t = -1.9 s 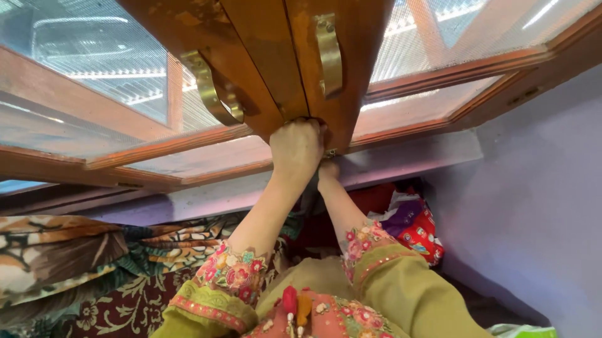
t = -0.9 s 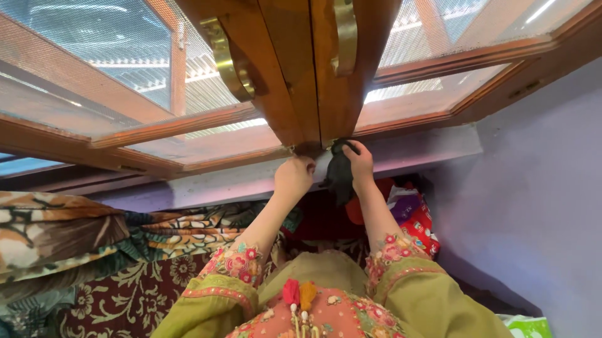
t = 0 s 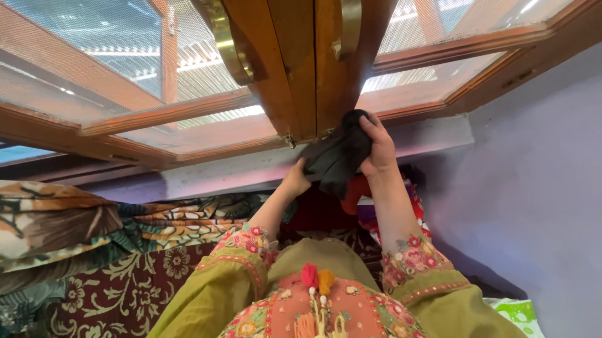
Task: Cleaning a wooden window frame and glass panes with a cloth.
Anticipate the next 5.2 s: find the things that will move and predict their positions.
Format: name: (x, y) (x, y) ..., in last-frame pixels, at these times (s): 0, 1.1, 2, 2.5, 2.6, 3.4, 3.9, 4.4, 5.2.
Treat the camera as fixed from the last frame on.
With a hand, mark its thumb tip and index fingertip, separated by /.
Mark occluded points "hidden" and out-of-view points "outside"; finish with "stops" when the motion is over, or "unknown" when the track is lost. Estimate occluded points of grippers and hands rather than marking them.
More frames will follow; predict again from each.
dark grey cleaning cloth: (339, 156) (344, 174) (335, 179) (335, 179) (335, 178) (338, 179) (338, 181) (329, 175) (328, 182)
left hand: (310, 180)/(310, 164) (324, 159)/(328, 151) (310, 173)/(315, 167) (312, 174)/(315, 168) (312, 174)/(316, 169) (311, 177)/(316, 172) stops
right hand: (362, 119)/(362, 114) (338, 147)/(342, 139) (331, 147)/(333, 143) (331, 148)/(334, 143) (330, 149)/(335, 142) (338, 148)/(341, 145) (336, 145)/(337, 146) (331, 142)/(337, 145) (330, 148)/(332, 143)

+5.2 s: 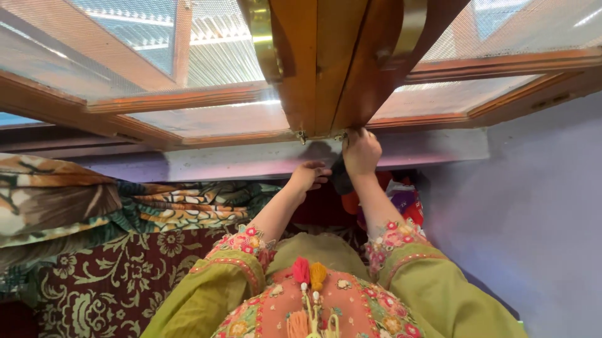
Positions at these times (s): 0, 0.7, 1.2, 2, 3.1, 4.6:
dark grey cleaning cloth: (340, 175) (372, 166) (347, 170) (349, 173) (331, 164) (343, 162)
left hand: (322, 171)/(323, 164) (316, 173)/(317, 166) (314, 172)/(315, 165) (307, 159)/(311, 150) (300, 163)/(303, 155) (305, 166)/(306, 157)
right hand: (346, 140)/(348, 136) (348, 130)/(359, 128) (350, 131)/(355, 132) (354, 135)/(353, 137) (350, 125)/(359, 126) (361, 137)/(363, 132)

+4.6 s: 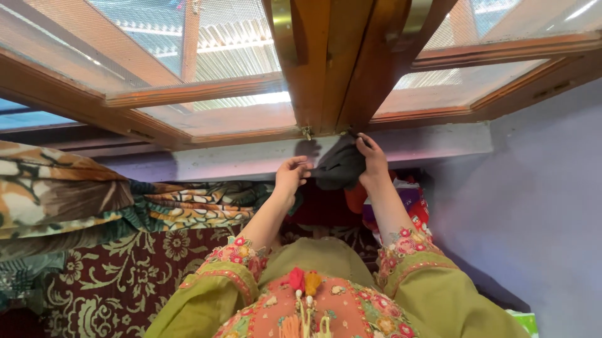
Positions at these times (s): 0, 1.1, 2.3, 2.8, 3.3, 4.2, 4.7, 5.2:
dark grey cleaning cloth: (340, 163) (286, 176) (324, 169) (317, 181) (322, 175) (321, 176) (328, 171) (328, 174)
left hand: (303, 167)/(304, 158) (280, 143)/(283, 146) (313, 187)/(304, 153) (315, 180)/(311, 169) (311, 180)/(312, 172) (313, 181)/(313, 170) (312, 182)/(313, 172) (316, 180)/(316, 169)
right hand: (358, 138)/(359, 133) (287, 148)/(283, 141) (339, 139)/(338, 133) (319, 137)/(327, 138) (326, 137)/(337, 141) (333, 135)/(335, 136) (344, 131)/(354, 129) (337, 133)/(348, 131)

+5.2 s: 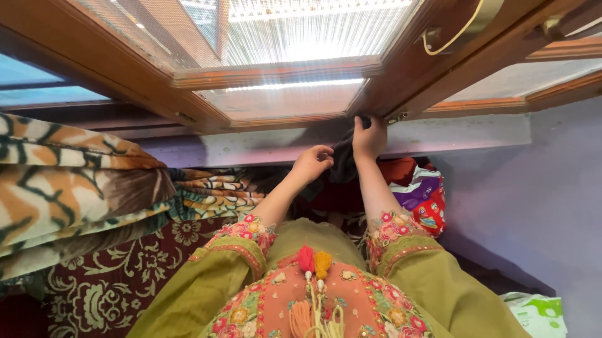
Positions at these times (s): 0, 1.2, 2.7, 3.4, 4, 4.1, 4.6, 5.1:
dark grey cleaning cloth: (344, 160) (344, 159) (335, 161) (293, 172) (264, 129) (246, 128) (127, 92) (268, 109)
left hand: (332, 165)/(331, 155) (335, 166)/(335, 158) (335, 144)/(330, 133) (287, 137)/(286, 114) (262, 128)/(257, 117) (245, 125)/(239, 111) (180, 123)/(179, 121) (173, 120)/(163, 108)
right hand: (357, 118)/(368, 117) (356, 135)/(359, 121) (349, 133)/(350, 127) (309, 130)/(306, 123) (262, 159)/(259, 120) (257, 148)/(237, 115) (127, 96)/(116, 90) (275, 95)/(270, 97)

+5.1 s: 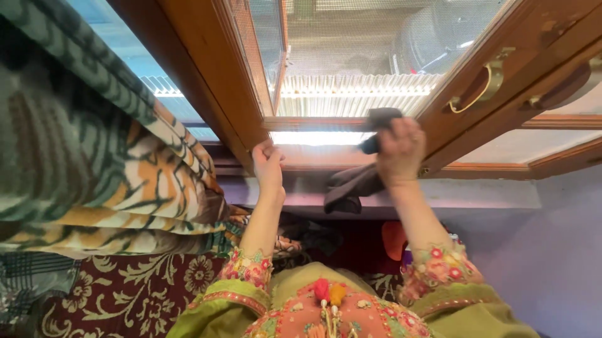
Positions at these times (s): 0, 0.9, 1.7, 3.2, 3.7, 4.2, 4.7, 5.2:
dark grey cleaning cloth: (374, 146) (361, 188) (384, 193) (495, 176) (569, 122) (507, 167) (528, 192) (517, 190)
left hand: (279, 152)/(271, 141) (271, 139)/(276, 153) (334, 150)/(325, 150) (405, 175)/(406, 172) (423, 179)/(424, 177) (441, 175)/(439, 170) (411, 209)/(413, 207) (410, 211)/(412, 209)
right hand: (381, 135)/(379, 136) (349, 182)/(360, 171) (391, 190)/(404, 188) (506, 171)/(510, 161) (561, 126)/(573, 113) (502, 172)/(526, 157) (522, 190)/(532, 183) (509, 201)/(526, 187)

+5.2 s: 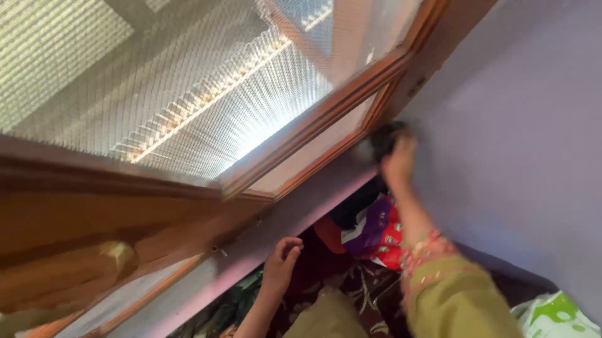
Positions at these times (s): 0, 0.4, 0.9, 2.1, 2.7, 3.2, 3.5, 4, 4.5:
dark grey cleaning cloth: (386, 141) (348, 159) (308, 194) (235, 273) (259, 270) (154, 308) (175, 254) outside hidden
left hand: (297, 249)/(301, 242) (296, 253)/(299, 246) (264, 270)/(268, 262) (161, 328)/(165, 318) (246, 319)/(246, 287) (172, 336)/(145, 308) outside outside unknown
right hand: (387, 155)/(390, 133) (339, 173)/(345, 159) (295, 211)/(298, 195) (251, 270)/(244, 274) (281, 269)/(267, 243) (186, 319)/(169, 288) (168, 251)/(143, 243) outside unknown

